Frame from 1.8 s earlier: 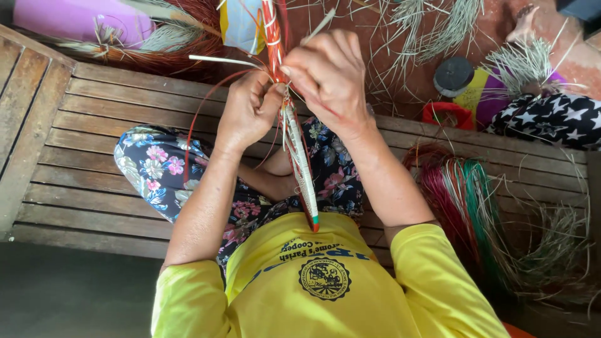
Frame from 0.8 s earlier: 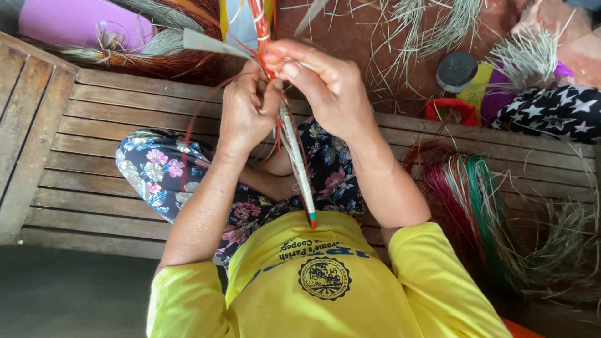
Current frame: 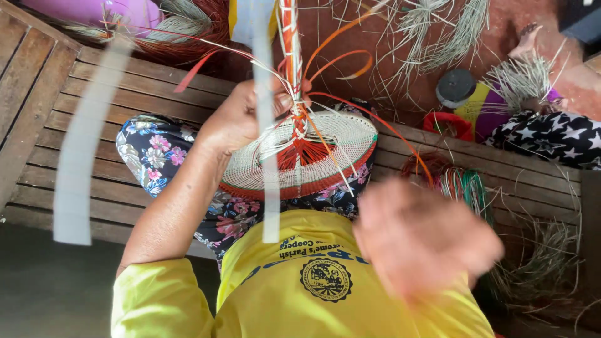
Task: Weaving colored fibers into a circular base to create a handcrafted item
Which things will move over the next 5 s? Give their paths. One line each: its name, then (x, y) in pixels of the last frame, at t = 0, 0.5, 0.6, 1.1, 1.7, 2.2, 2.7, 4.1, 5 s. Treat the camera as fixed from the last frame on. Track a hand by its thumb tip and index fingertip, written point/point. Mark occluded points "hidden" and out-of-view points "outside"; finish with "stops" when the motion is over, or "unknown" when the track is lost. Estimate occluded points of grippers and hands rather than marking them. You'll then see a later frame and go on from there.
left hand: (293, 102)/(279, 107) (293, 105)/(302, 102) (288, 106)/(304, 106) (284, 97)/(296, 87) (298, 96)/(304, 97) (300, 93)/(298, 110) (285, 91)/(298, 85) (293, 102)/(294, 88) (290, 89)/(300, 80)
right hand: (395, 289)/(399, 285) (329, 99)/(321, 94) (325, 77)/(326, 82) (316, 109)/(319, 103) (309, 125)/(312, 121) (312, 114)/(298, 106) (304, 97)/(311, 83) (300, 104)/(303, 101) (306, 96)/(312, 82)

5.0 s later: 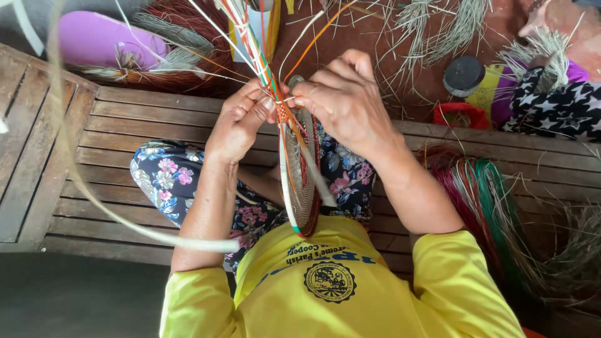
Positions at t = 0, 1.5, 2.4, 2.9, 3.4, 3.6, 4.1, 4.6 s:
round woven fiber fan with handle: (293, 150) (299, 148) (294, 150) (289, 137) (295, 149) (301, 155) (290, 158) (286, 159)
left hand: (276, 100)/(285, 91) (285, 101)/(287, 104) (287, 100)/(291, 93) (269, 83)/(277, 70) (276, 104)/(293, 103) (285, 118)/(302, 96) (273, 114)/(280, 106) (276, 107)/(277, 111)
right hand: (290, 105)/(294, 91) (280, 96)/(284, 95) (296, 117)/(297, 112) (312, 85)/(286, 89) (297, 96)/(306, 96) (289, 63)/(297, 69) (278, 105)/(275, 78) (273, 133)/(273, 134)

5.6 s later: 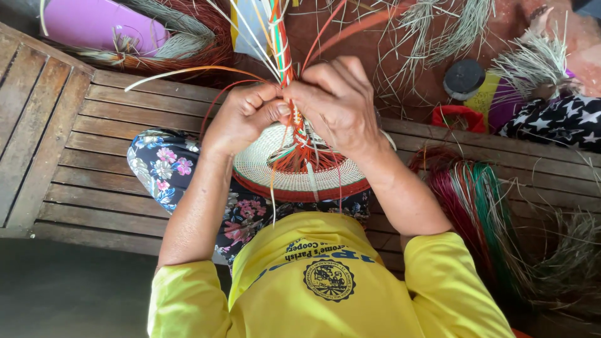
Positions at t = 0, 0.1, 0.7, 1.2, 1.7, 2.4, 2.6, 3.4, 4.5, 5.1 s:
round woven fiber fan with handle: (302, 150) (301, 150) (290, 148) (296, 148) (302, 145) (296, 146) (298, 148) (294, 136) (309, 138) (312, 140)
left hand: (289, 106)/(290, 115) (292, 109)/(291, 110) (287, 96)/(288, 97) (285, 105)/(286, 108) (288, 98)/(289, 105) (286, 93)/(293, 98) (291, 92)/(294, 97) (276, 77)/(286, 62) (302, 79)/(312, 74) (305, 75)/(306, 88)
right hand: (287, 90)/(282, 83) (285, 89)/(287, 85) (299, 149)/(282, 149) (284, 123)/(280, 117) (292, 104)/(297, 107) (294, 115)/(283, 119) (298, 117)/(292, 124) (291, 89)/(290, 72) (307, 82)/(296, 87) (300, 86)/(302, 81)

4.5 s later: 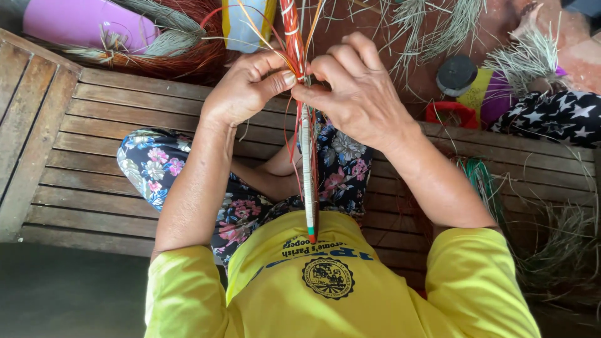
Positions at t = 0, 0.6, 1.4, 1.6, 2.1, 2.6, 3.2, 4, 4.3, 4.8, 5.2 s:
round woven fiber fan with handle: (306, 136) (309, 138) (307, 136) (303, 134) (300, 137) (295, 146) (297, 146) (286, 157) (301, 146) (304, 143) (296, 141)
left hand: (298, 76)/(308, 71) (300, 72)/(302, 85) (298, 72)/(301, 75) (288, 64)/(299, 59) (288, 81)/(293, 36) (280, 95)/(292, 85) (285, 91)/(293, 87) (286, 89)/(297, 77) (289, 95)/(296, 93) (289, 90)/(287, 95) (284, 88)/(280, 100)
right hand: (303, 79)/(292, 85) (296, 84)/(298, 78) (301, 59)/(300, 55) (294, 53)/(299, 51) (311, 82)/(309, 51) (295, 67)/(305, 70) (288, 82)/(292, 74) (276, 127)/(274, 128) (310, 117)/(296, 111) (287, 72)/(283, 65) (283, 84)/(285, 77)

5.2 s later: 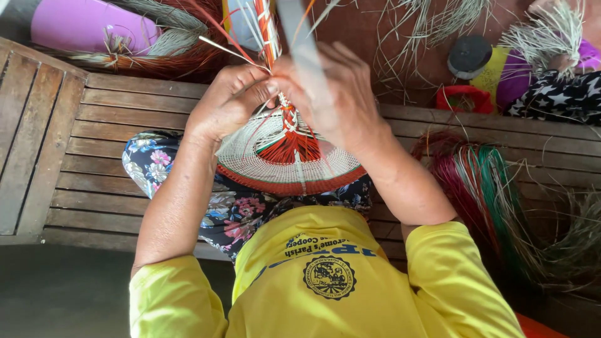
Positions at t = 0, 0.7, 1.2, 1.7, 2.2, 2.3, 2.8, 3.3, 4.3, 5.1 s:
round woven fiber fan with handle: (292, 139) (290, 141) (297, 128) (287, 139) (285, 142) (287, 144) (294, 148) (295, 143) (293, 141) (277, 134)
left hand: (279, 85)/(276, 97) (278, 86)/(281, 62) (273, 63)/(284, 63) (271, 87)/(280, 78) (270, 95)/(278, 88) (270, 94)/(271, 94) (272, 93)/(277, 87) (280, 92)/(284, 95) (273, 95)/(280, 89) (251, 75)/(261, 60)
right hand: (272, 83)/(275, 75) (287, 95)/(278, 90) (268, 81)/(286, 67) (293, 83)/(295, 82) (291, 71)/(294, 73) (288, 90)/(287, 85) (282, 128)/(269, 126) (297, 109)/(285, 101) (275, 108)/(261, 99) (289, 96)/(275, 52)

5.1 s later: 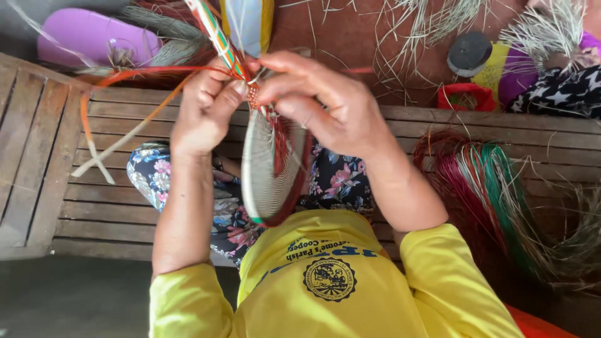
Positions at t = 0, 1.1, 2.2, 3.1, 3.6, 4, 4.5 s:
round woven fiber fan with handle: (272, 139) (279, 150) (286, 150) (288, 147) (293, 144) (294, 144) (288, 143)
left hand: (246, 83)/(255, 67) (260, 102)/(267, 89) (272, 101)/(275, 109) (269, 90)/(265, 95) (261, 102)/(271, 85) (263, 101)/(276, 89) (268, 97)/(274, 83)
right hand: (281, 102)/(266, 60) (263, 115)/(255, 79) (263, 87)/(262, 69) (258, 89)/(277, 72) (278, 85)/(289, 78) (293, 98)/(289, 96) (278, 110)/(274, 71)

